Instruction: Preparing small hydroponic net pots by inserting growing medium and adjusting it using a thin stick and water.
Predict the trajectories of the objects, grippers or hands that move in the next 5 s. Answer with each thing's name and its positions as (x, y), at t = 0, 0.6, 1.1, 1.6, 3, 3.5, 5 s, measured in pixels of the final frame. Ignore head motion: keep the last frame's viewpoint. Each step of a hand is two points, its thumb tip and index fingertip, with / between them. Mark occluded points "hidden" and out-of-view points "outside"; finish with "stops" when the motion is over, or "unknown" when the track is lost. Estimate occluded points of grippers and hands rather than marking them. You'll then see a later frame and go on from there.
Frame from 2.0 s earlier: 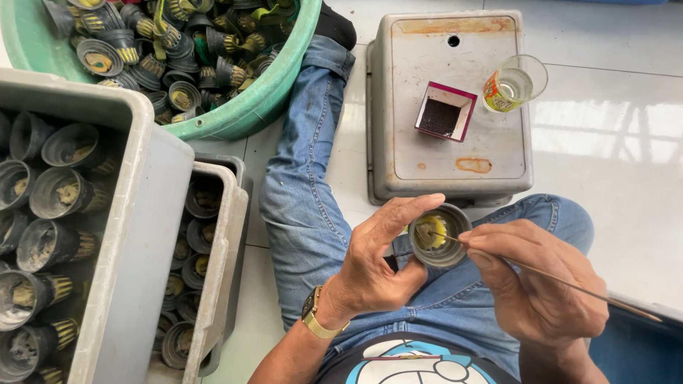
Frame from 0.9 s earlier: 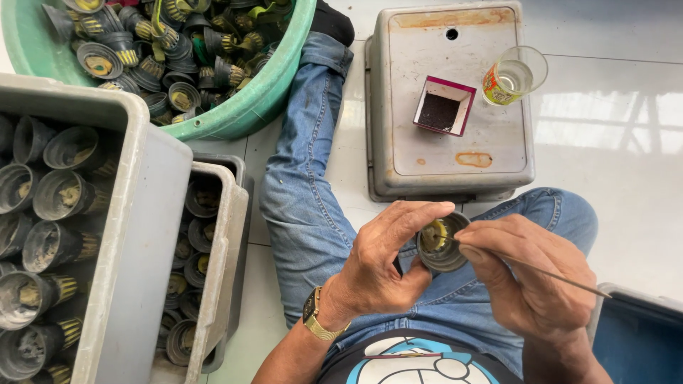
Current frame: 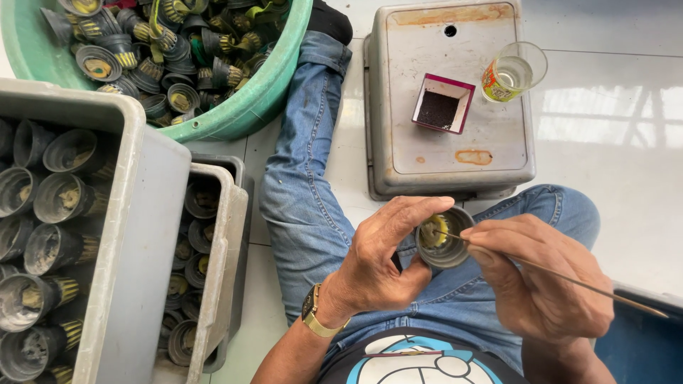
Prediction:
gray net pot with yellow growing medium: (444, 237) (444, 234) (444, 233) (445, 232) (438, 148) (416, 158) (400, 139)
thin wooden stick: (552, 273) (554, 271) (540, 267) (551, 258) (651, 115) (580, 52) (587, 82)
left hand: (423, 257)/(447, 202) (424, 254)/(444, 198) (424, 252)/(444, 197) (424, 252)/(442, 196) (434, 173)/(431, 121) (397, 163)/(427, 138) (398, 157)/(407, 133)
right hand: (466, 237)/(482, 224) (470, 233)/(487, 221) (463, 234)/(479, 221) (478, 226)/(493, 216) (595, 113)/(602, 105) (556, 55)/(556, 56) (561, 56)/(568, 51)

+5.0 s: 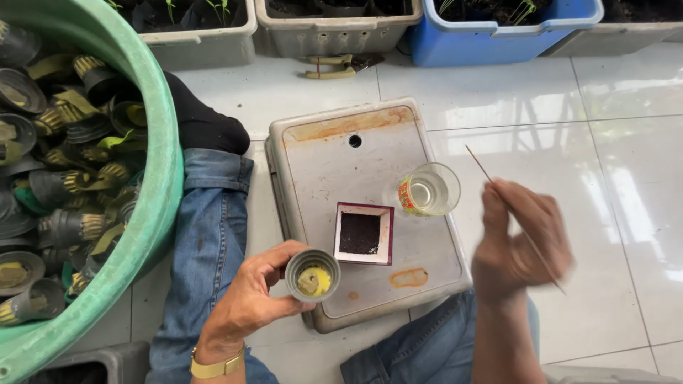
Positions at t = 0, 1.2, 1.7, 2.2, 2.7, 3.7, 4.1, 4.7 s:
gray net pot with yellow growing medium: (313, 276) (307, 258) (315, 266) (309, 258) (309, 258) (304, 258) (313, 266) (307, 259)
thin wooden stick: (515, 219) (412, 230) (394, 229) (392, 231) (389, 232) (428, 208) (422, 209) (395, 226)
left hand: (313, 306)/(320, 265) (309, 292)/(310, 245) (308, 297)/(316, 249) (310, 295)/(305, 228) (309, 295)/(305, 230) (302, 293)/(300, 229) (308, 305)/(313, 238) (303, 295)/(304, 230)
right hand: (481, 180)/(489, 178) (391, 238)/(390, 229) (379, 238)/(378, 228) (377, 240)/(377, 232) (374, 240)/(375, 234) (411, 218)/(405, 220) (415, 215)/(408, 218) (379, 237)/(374, 230)

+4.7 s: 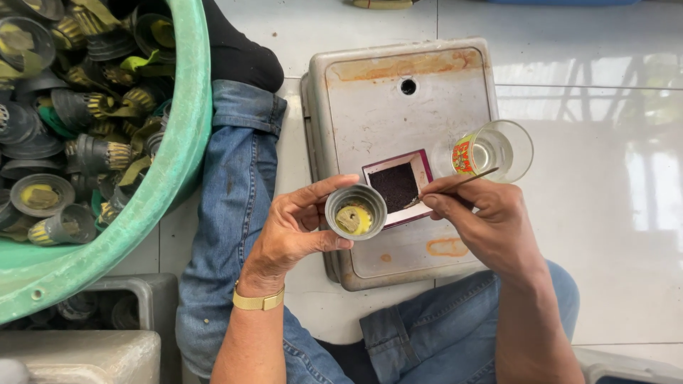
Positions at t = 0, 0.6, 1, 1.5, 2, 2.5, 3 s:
gray net pot with yellow growing medium: (355, 212) (358, 215) (361, 215) (365, 219) (358, 212) (360, 212) (375, 220)
thin wooden stick: (454, 187) (458, 185) (485, 173) (491, 167) (449, 184) (497, 171) (498, 198)
left hand: (349, 249)/(353, 181) (353, 253)/(355, 184) (354, 257)/(361, 183) (358, 260)/(364, 188) (355, 252)/(354, 181) (353, 251)/(356, 182) (364, 259)/(374, 184)
right hand: (434, 197)/(428, 188) (436, 194)/(432, 185) (480, 179)/(470, 177) (469, 177)/(462, 177) (425, 194)/(426, 189) (469, 180)/(464, 179) (476, 202)/(467, 195)

